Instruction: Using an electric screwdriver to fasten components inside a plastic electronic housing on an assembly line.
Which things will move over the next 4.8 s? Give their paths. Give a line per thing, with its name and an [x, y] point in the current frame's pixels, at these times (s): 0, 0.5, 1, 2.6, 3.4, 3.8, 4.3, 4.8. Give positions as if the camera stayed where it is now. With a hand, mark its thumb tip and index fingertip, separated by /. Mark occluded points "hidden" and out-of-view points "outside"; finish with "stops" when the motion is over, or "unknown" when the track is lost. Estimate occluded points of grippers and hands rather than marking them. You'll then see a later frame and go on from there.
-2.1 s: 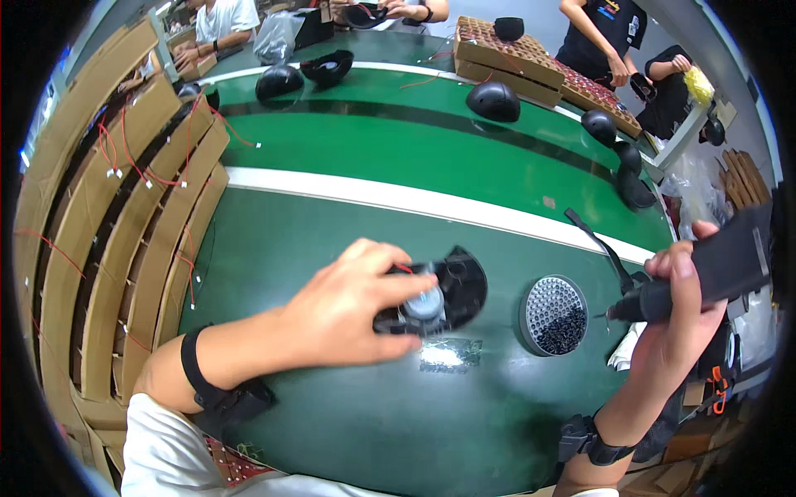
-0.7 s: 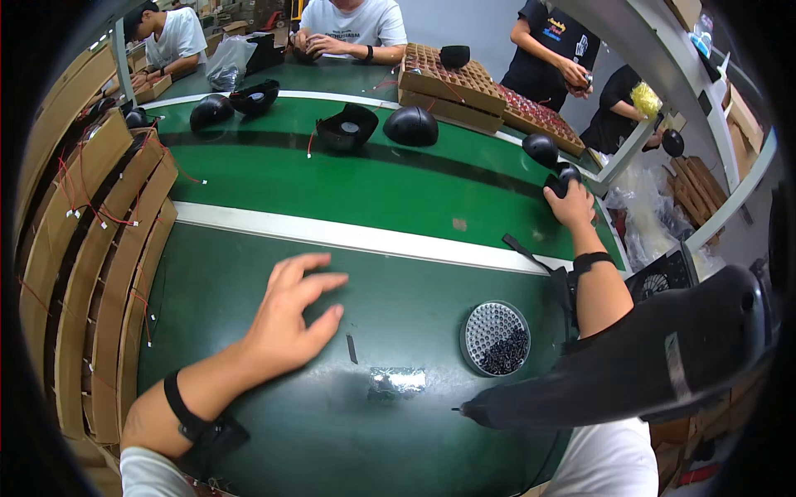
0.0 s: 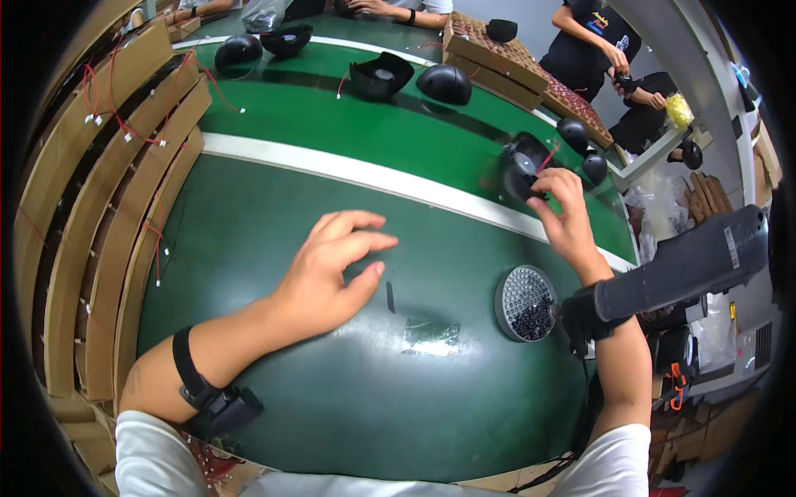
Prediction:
black electric screwdriver: [678, 271] [678, 271] [678, 271] [678, 271] [645, 369] [633, 348] [591, 370] [592, 380]
black plastic speaker housing: [525, 166] [434, 320] [437, 336] stops
left hand: [371, 272]/[390, 241] [386, 341]/[446, 270] [403, 372]/[440, 293] [407, 378]/[425, 351] [402, 383]/[426, 352] [402, 381]/[424, 350] [396, 380]/[428, 345] [400, 381]/[432, 342]
right hand: [531, 206]/[535, 191] [499, 330]/[488, 323] [440, 439]/[444, 416] [432, 372]/[445, 333] [660, 342]/[666, 308] [630, 318]/[653, 261] [506, 362]/[554, 315] [505, 374]/[546, 331]

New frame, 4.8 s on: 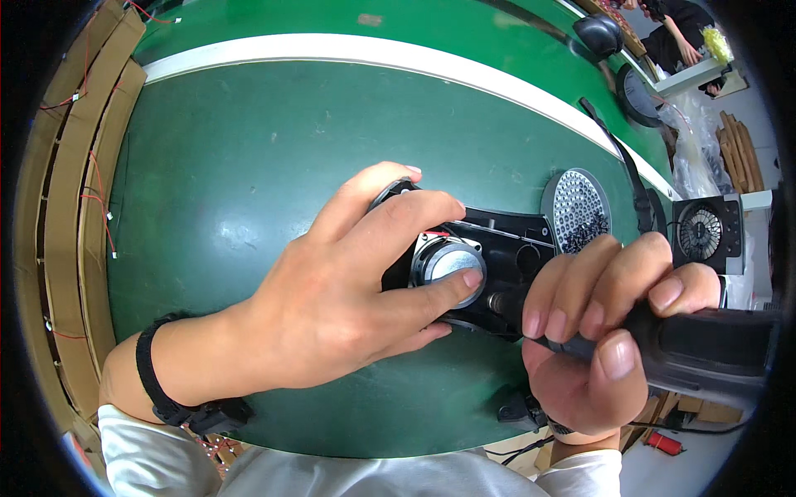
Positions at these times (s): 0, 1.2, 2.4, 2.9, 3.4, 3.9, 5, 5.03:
black electric screwdriver: [659, 342] [631, 372] [712, 215] [701, 209] [699, 213] [717, 247] [610, 323] [610, 323]
black plastic speaker housing: [463, 265] [471, 262] [459, 250] [460, 249] [460, 250] [460, 251] [489, 250] [488, 249]
left hand: [417, 332]/[462, 279] [422, 335]/[472, 281] [418, 314]/[456, 263] [419, 320]/[463, 259] unknown
right hand: [597, 372]/[662, 295] [578, 399]/[660, 339] [703, 191]/[709, 147] [671, 175]/[681, 147] [672, 183]/[683, 159] [734, 223]/[742, 189] [659, 344]/[709, 303] [654, 341]/[705, 301]

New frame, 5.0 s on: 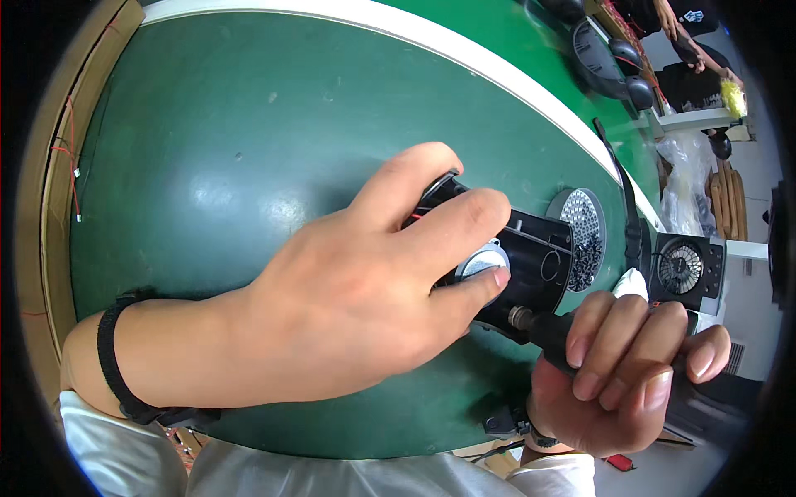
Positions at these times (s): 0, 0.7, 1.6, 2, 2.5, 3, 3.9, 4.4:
black electric screwdriver: [653, 379] [718, 373] [713, 310] [703, 272] [693, 271] [702, 279] [670, 283] [673, 293]
black plastic speaker housing: [498, 261] [489, 263] [485, 251] [465, 247] [469, 248] [469, 249] [499, 251] [501, 253]
left hand: [431, 324]/[494, 278] [425, 325]/[487, 283] [420, 324]/[471, 258] [407, 318]/[459, 252] [414, 320]/[460, 250] [410, 316]/[461, 254] [436, 315]/[462, 261] [437, 305]/[460, 258]

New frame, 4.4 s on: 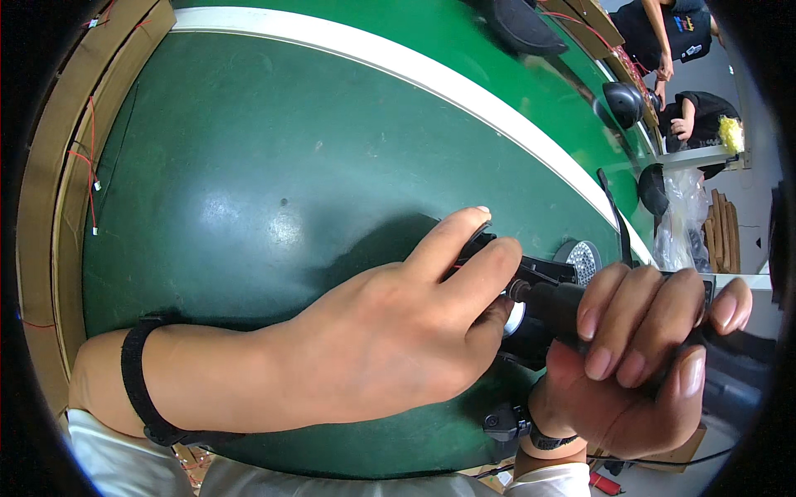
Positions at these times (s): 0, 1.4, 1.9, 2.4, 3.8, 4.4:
black electric screwdriver: [653, 342] [725, 366] [735, 330] [678, 273] stops
black plastic speaker housing: [516, 304] [526, 303] [497, 11] outside outside outside
black plastic speaker housing: [652, 189] [652, 189] [652, 189] [652, 189] [452, 252] [458, 283]
left hand: [457, 345]/[481, 307] [461, 346]/[501, 291] [471, 43]/[472, 5] [441, 3]/outside [458, 332]/[500, 255] [454, 346]/[523, 262]

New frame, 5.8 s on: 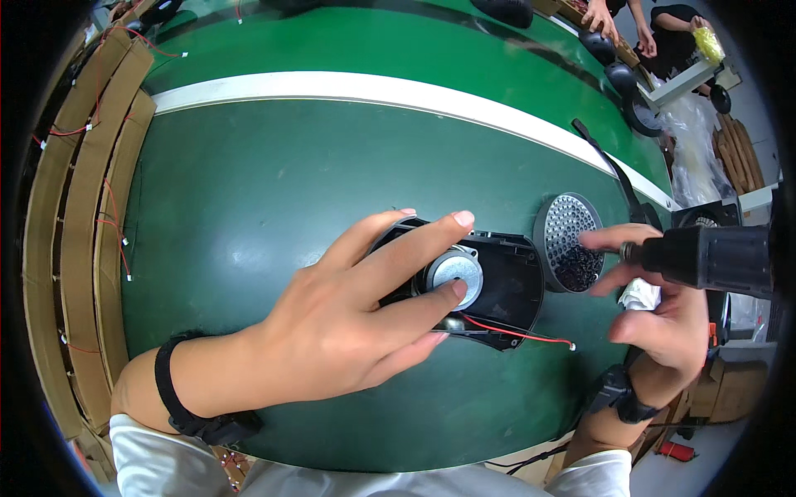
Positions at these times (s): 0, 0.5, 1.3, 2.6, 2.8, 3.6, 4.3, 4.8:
black electric screwdriver: [715, 258] [715, 258] [672, 195] [651, 328] [639, 327] [626, 339] [628, 358] [614, 349]
black plastic speaker housing: [463, 283] [434, 283] [427, 282] [467, 288] [475, 289] [486, 290] stops
left hand: [420, 340]/[449, 294] [411, 330]/[441, 288] [406, 328]/[439, 285] [419, 341]/[445, 289] [423, 349]/[448, 293] [422, 351]/[449, 292] [426, 350]/[454, 291] [428, 344]/[453, 288]

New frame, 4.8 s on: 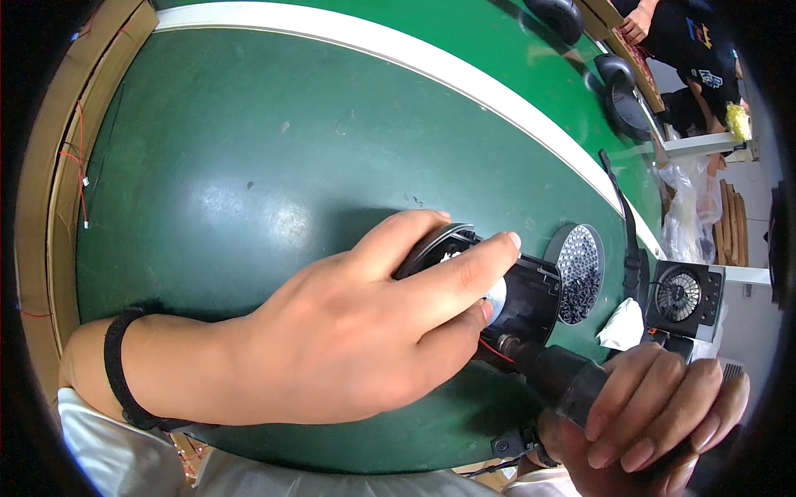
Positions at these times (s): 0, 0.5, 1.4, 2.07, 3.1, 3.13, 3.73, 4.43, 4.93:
black electric screwdriver: [622, 408] [688, 394] [706, 277] [720, 329] [689, 337] [689, 339] [687, 332] [674, 318] [672, 304]
black plastic speaker housing: [479, 296] [476, 296] [461, 290] [472, 300] [493, 304] [494, 304] [496, 306] [492, 301] [490, 296]
left hand: [424, 360]/[470, 309] [422, 351]/[472, 309] [399, 339]/[453, 301] [408, 345]/[466, 306] [429, 346]/[478, 299] stops

